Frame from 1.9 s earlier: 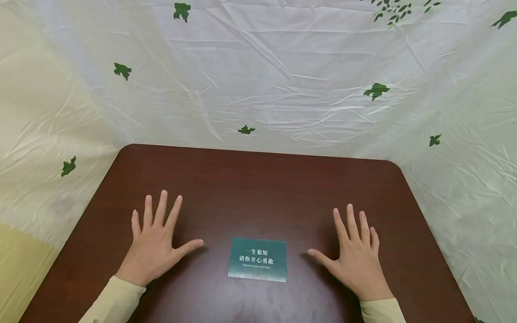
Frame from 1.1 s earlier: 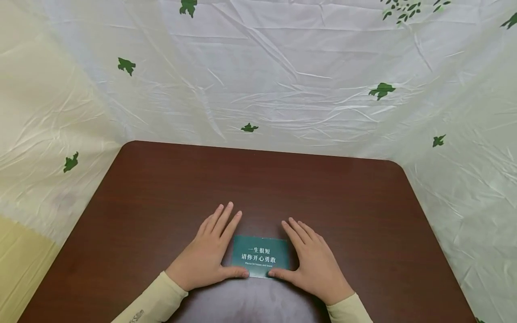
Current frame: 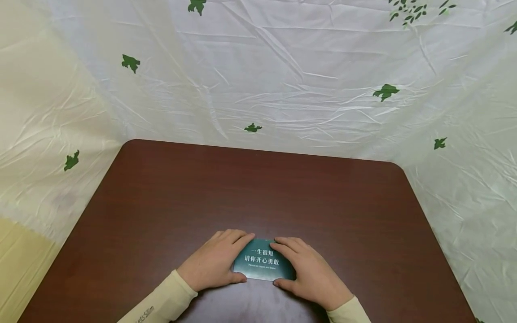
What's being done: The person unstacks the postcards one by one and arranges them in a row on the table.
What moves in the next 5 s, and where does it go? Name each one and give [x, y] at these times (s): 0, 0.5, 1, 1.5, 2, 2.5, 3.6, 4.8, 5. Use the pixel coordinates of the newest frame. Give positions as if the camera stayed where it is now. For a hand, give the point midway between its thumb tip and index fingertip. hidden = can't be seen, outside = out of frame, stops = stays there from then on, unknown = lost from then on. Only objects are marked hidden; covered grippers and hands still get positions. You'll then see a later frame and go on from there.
green postcard with two horizontal text lines: [263, 259] [257, 256] [226, 228] [188, 200] [172, 197] [169, 194] stops
green postcard with three text lines: hidden hidden [251, 261] [251, 261] [251, 261] [251, 261] [251, 261] [265, 251] [262, 245]
left hand: [260, 254] [255, 251] [225, 220] [190, 195] [175, 192] [171, 190] [258, 237] [263, 247] [260, 241]
right hand: [280, 260] [273, 258] [243, 230] [208, 202] [192, 197] [189, 196] [272, 232] [282, 253] [280, 246]

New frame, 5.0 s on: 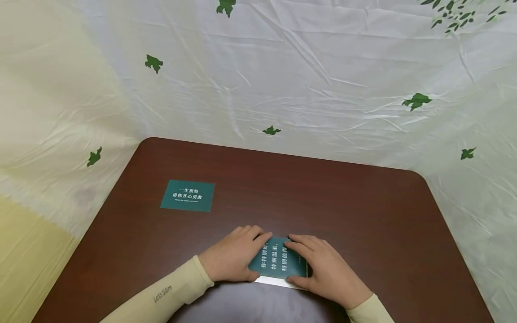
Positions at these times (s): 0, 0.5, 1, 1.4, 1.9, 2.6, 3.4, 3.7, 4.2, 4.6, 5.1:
green postcard with three text lines: [279, 258] [255, 228] [238, 208] [233, 207] [227, 208] [224, 202] [252, 207] stops
white postcard with red text: [275, 282] [275, 282] [275, 282] [275, 282] [275, 282] [275, 282] [275, 282] [275, 282] [281, 269] [284, 262] [286, 222]
left hand: [274, 251] [256, 219] [240, 201] [237, 198] [232, 198] [231, 198] [274, 242] [269, 262] [269, 261] [272, 252] [276, 215]
right hand: [294, 258] [274, 228] [257, 207] [254, 204] [249, 205] [248, 204] [290, 247] [293, 266] [294, 268] [297, 260] [299, 222]

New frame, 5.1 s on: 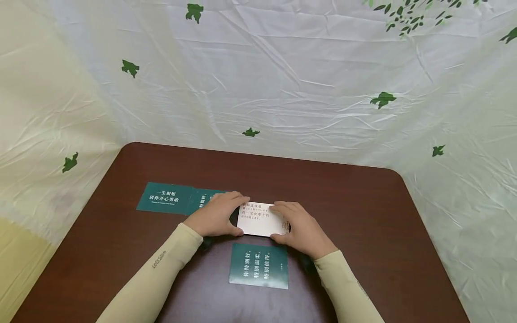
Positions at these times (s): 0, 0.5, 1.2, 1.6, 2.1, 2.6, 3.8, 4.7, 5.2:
white postcard with red text: [263, 220] [260, 208] [259, 207] [258, 208] [258, 207] [262, 206] stops
green postcard with three text lines: [259, 266] [259, 266] [259, 266] [259, 266] [259, 266] [259, 266] [261, 263] [263, 262] [280, 244]
left hand: [256, 215] [254, 205] [254, 204] [253, 204] [253, 204] [256, 225] [257, 258] [260, 256] [278, 239]
right hand: [279, 221] [275, 210] [276, 209] [275, 209] [275, 209] [272, 233] [275, 264] [275, 264] [294, 243]

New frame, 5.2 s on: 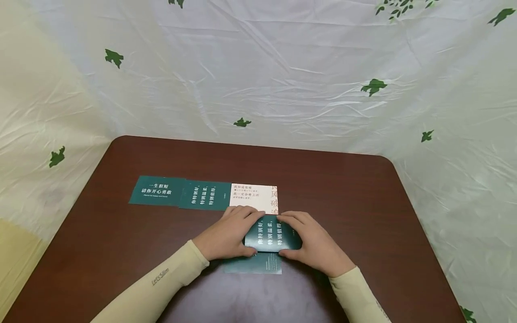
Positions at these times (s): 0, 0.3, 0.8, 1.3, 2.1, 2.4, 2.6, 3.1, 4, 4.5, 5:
green postcard with three text lines: [273, 233] [297, 206] [306, 200] [304, 201] stops
left hand: [271, 228] [294, 204] [302, 200] [301, 199] [302, 196] [292, 209] [268, 230] [251, 252] stops
right hand: [287, 232] [310, 206] [318, 198] [316, 200] [312, 194] [293, 208] [277, 237] [266, 253] unknown

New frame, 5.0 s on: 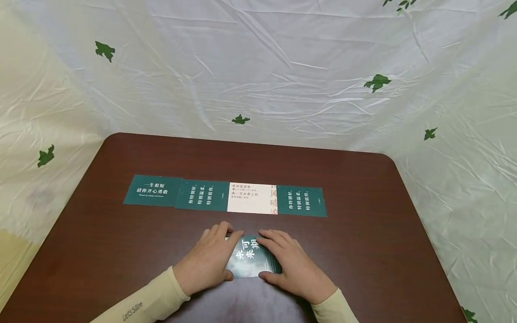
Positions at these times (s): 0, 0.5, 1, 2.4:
green postcard with four large characters: [253, 256] [253, 258] [269, 248] [349, 204]
left hand: [248, 254] [249, 254] [266, 242] [349, 201]
right hand: [266, 254] [265, 255] [280, 246] [359, 205]

